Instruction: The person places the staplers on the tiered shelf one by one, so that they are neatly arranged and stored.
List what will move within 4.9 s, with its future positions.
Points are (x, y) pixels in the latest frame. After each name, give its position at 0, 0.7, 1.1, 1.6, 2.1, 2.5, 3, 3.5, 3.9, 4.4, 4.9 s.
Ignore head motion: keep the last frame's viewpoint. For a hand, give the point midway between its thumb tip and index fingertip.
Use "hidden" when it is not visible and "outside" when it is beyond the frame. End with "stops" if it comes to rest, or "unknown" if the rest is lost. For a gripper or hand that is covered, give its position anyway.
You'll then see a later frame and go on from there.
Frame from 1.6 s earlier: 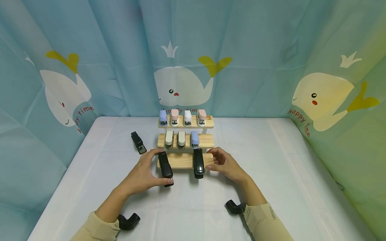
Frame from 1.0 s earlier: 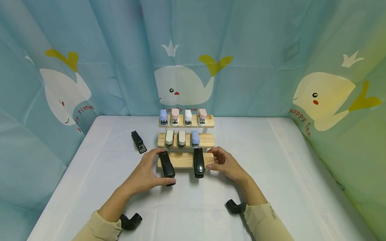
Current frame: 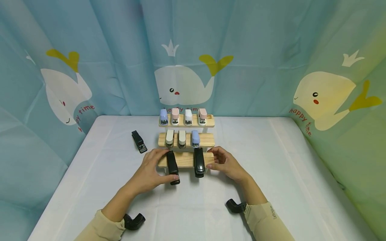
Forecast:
black stapler: (173, 167) (177, 165) (180, 164) (183, 163) stops
left hand: (182, 163) (185, 161) (187, 161) (191, 159) (192, 159) (192, 158) (191, 159) (185, 161) (176, 160) (165, 156) (154, 150)

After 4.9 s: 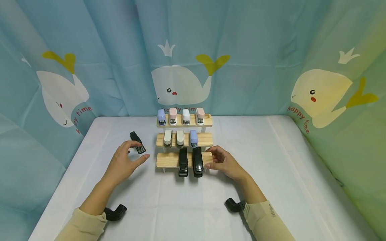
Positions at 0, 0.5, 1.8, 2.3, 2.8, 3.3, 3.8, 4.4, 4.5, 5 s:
left hand: (152, 150) (144, 147) (141, 139) (143, 138) (143, 139) (142, 139) (140, 139) (141, 140) (142, 141) (145, 142)

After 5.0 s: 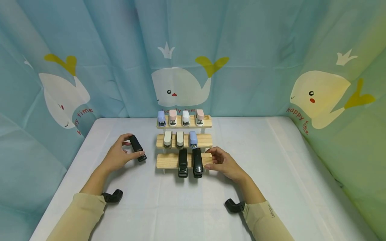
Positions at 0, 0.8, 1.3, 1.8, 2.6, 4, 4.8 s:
black stapler: (138, 148) (144, 153) (149, 157) (153, 163) (158, 168) (165, 169) (168, 167)
left hand: (145, 143) (153, 148) (159, 152) (163, 159) (168, 165) (174, 165) (176, 163)

